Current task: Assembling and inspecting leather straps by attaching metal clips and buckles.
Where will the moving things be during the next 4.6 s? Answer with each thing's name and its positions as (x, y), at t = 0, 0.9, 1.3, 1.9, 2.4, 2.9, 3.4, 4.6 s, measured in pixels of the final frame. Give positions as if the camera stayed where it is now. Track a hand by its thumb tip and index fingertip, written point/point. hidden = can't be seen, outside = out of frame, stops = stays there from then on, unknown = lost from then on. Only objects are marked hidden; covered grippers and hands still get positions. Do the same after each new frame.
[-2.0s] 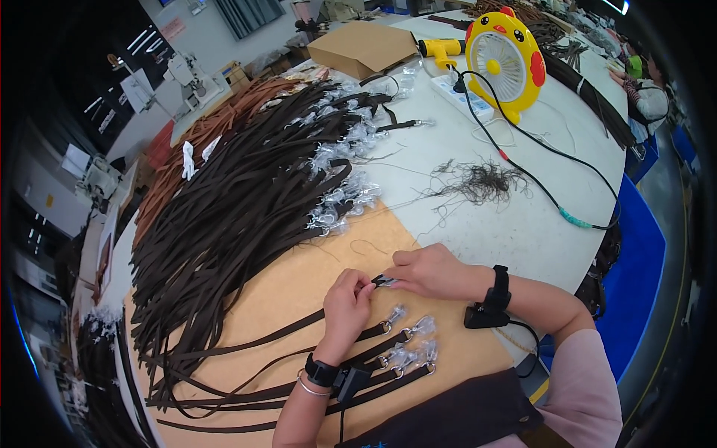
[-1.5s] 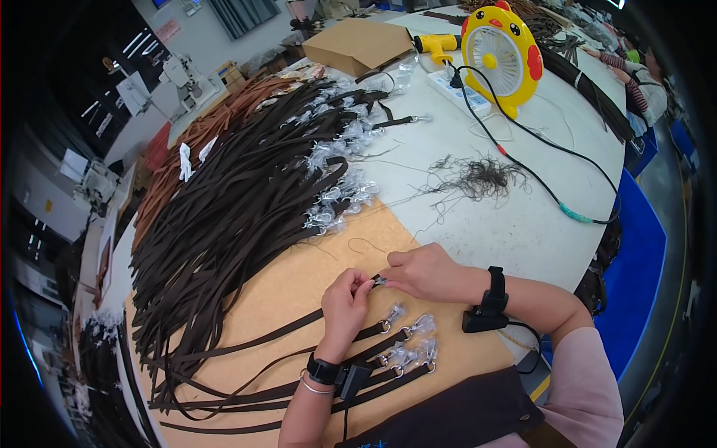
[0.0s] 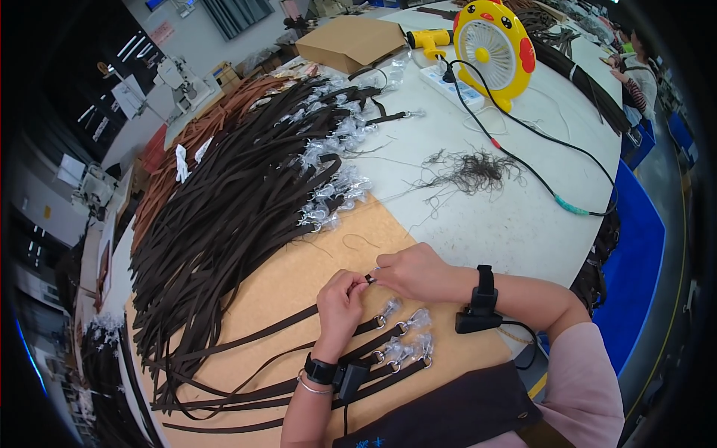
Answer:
small metal thread snips: (375, 277) (388, 272) (387, 269) (390, 264) (389, 274) (379, 282) hidden (354, 280)
left hand: (363, 284)/(362, 283) (350, 290)/(340, 285) (364, 282)/(361, 268) (358, 282)/(358, 271) (361, 283)/(361, 281) (362, 283)/(359, 281) (362, 283)/(360, 281) (328, 309)/(322, 299)
right hand: (383, 287)/(380, 280) (387, 276)/(389, 261) (389, 278)/(387, 269) (390, 273)/(388, 266) (389, 282)/(388, 273) (385, 289)/(393, 278) (389, 289)/(394, 280) (355, 289)/(359, 276)

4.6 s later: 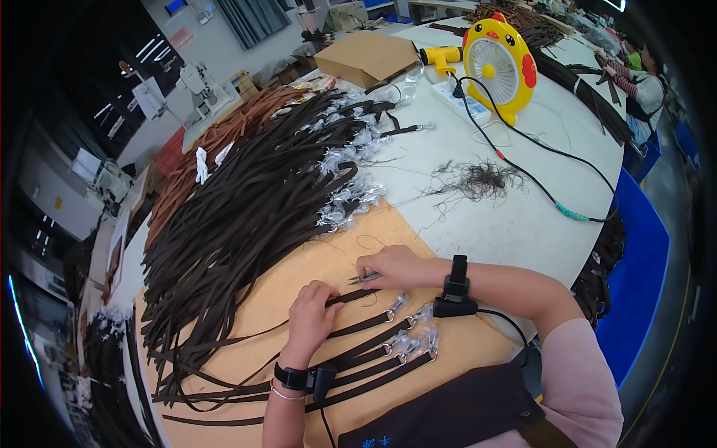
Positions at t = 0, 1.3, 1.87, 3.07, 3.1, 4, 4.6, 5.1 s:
small metal thread snips: (366, 278) (377, 264) (388, 234) hidden hidden (395, 254) (388, 273) (387, 265)
dark leather strap with metal clip: (278, 326) (277, 329) (273, 353) (292, 346) stops
left hand: (340, 305)/(335, 295) (342, 309)/(338, 308) (365, 336)/(353, 332) (269, 348)/(286, 335) (267, 346)/(284, 332) (382, 282)/(375, 272) (368, 274)/(367, 272) (381, 281)/(376, 276)
right hand: (366, 286)/(371, 275) (384, 273)/(384, 266) (390, 241)/(391, 241) (359, 271)/(343, 262) (362, 269)/(348, 260) (390, 267)/(396, 260) (398, 280)/(390, 264) (393, 271)/(389, 258)

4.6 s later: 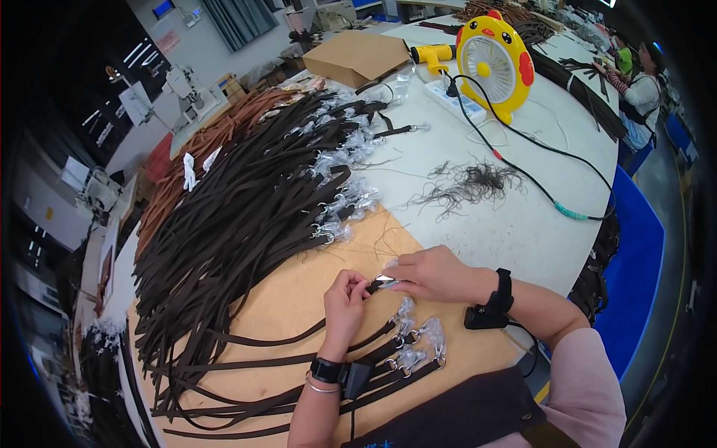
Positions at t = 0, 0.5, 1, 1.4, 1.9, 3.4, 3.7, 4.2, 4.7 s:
small metal thread snips: (387, 281) (385, 273) (384, 284) (380, 284) (379, 285) (388, 265) (383, 261) (389, 232) (389, 255)
left hand: (365, 282)/(364, 280) (379, 289)/(374, 284) (367, 284)/(366, 284) (367, 284)/(365, 283) (366, 284)/(364, 283) (361, 282)/(358, 278) (358, 281)/(359, 279) (347, 276)/(353, 272) (324, 275)/(332, 274)
right hand: (397, 288)/(388, 272) (391, 279)/(387, 265) (395, 290)/(388, 281) (392, 293)/(390, 283) (390, 292)/(382, 280) (377, 276)/(398, 275) (373, 273)/(380, 275) (382, 240)/(380, 233) (392, 260)/(376, 251)

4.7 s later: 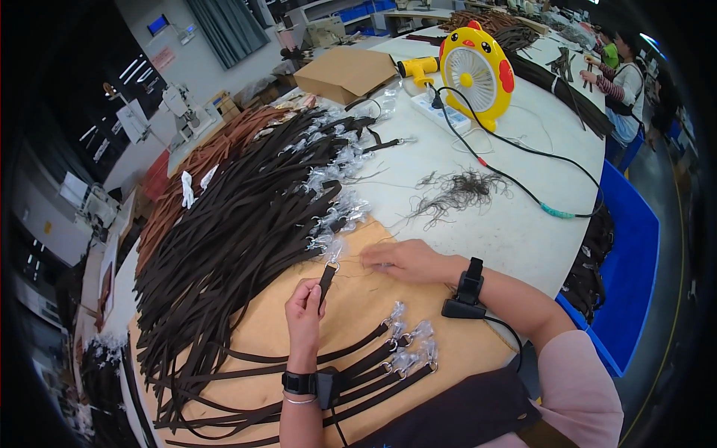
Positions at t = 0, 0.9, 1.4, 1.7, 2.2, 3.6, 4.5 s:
small metal thread snips: (379, 263) (378, 294) (374, 292) (379, 290) (377, 292) (403, 250) (379, 280)
dark leather strap with metal clip: (271, 360) (286, 358) (287, 359) (287, 359) (287, 360) (285, 359) (284, 347)
left hand: (317, 284)/(325, 283) (370, 303)/(364, 301) (364, 302)/(363, 301) (369, 308)/(366, 308) (368, 309)/(366, 307) (362, 318)/(364, 310) (379, 305)/(371, 299)
right hand: (381, 268)/(366, 260) (390, 301)/(381, 289) (385, 297)/(374, 289) (390, 294)/(381, 284) (388, 294)/(380, 287) (403, 264)/(401, 259) (376, 289)/(378, 283)

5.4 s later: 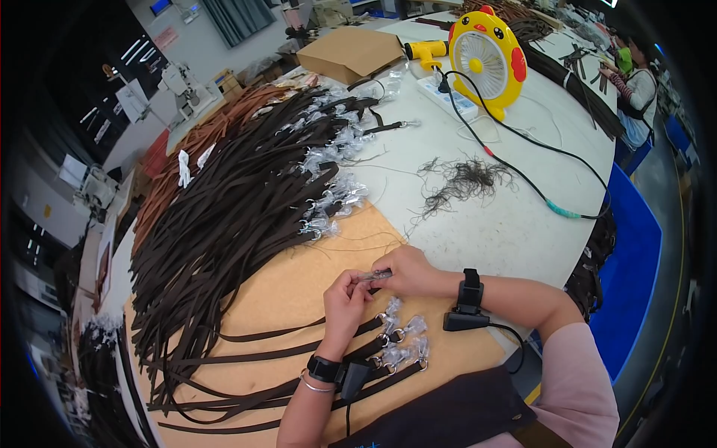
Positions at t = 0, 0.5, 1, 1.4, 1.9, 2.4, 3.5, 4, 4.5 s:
small metal thread snips: (375, 276) (384, 244) (384, 288) (388, 289) (395, 283) (403, 276) (387, 274) (418, 206) (386, 270)
left hand: (369, 283)/(369, 279) (374, 283)/(371, 286) (373, 284)/(372, 287) (369, 285)/(370, 287) (376, 281)/(378, 283) (371, 264)/(371, 262) (356, 308)/(349, 297) (359, 312)/(347, 303) (361, 312)/(348, 304)
right hand: (375, 288)/(377, 278) (379, 259)/(383, 245) (396, 296)/(399, 284) (396, 296)/(399, 287) (399, 291)/(395, 286) (405, 280)/(399, 274) (387, 281)/(379, 272) (426, 210)/(421, 201) (391, 275)/(390, 269)

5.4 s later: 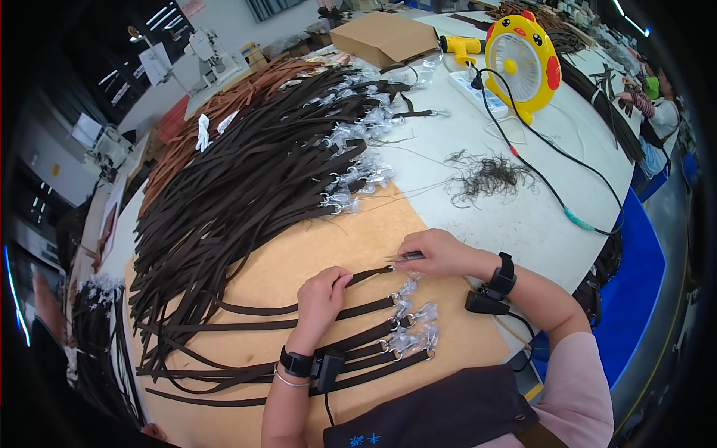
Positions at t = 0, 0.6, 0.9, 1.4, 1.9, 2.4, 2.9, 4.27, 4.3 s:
small metal thread snips: (406, 256) (402, 253) (425, 232) (448, 213) (412, 275) (405, 304) (409, 276) (406, 232) (407, 235)
dark leather strap with metal clip: (272, 311) (268, 312) (268, 314) (217, 286) (176, 355) (258, 333) (280, 328) stops
dark leather strap with metal clip: hidden hidden hidden hidden hidden hidden (244, 227) (272, 288) (273, 287)
left hand: (349, 277)/(347, 278) (344, 278)/(341, 280) (355, 275)/(353, 277) (170, 279)/(175, 291) (82, 354)/(87, 356) (176, 339)/(172, 334) (261, 222)/(257, 213) (293, 285)/(291, 280) (293, 285)/(291, 279)
right hand: (401, 270)/(403, 260) (399, 262)/(402, 257) (418, 234)/(415, 229) (441, 223)/(439, 212) (414, 278)/(400, 269) (411, 309)/(392, 304) (402, 284)/(394, 278) (397, 246)/(396, 235) (400, 251)/(399, 237)

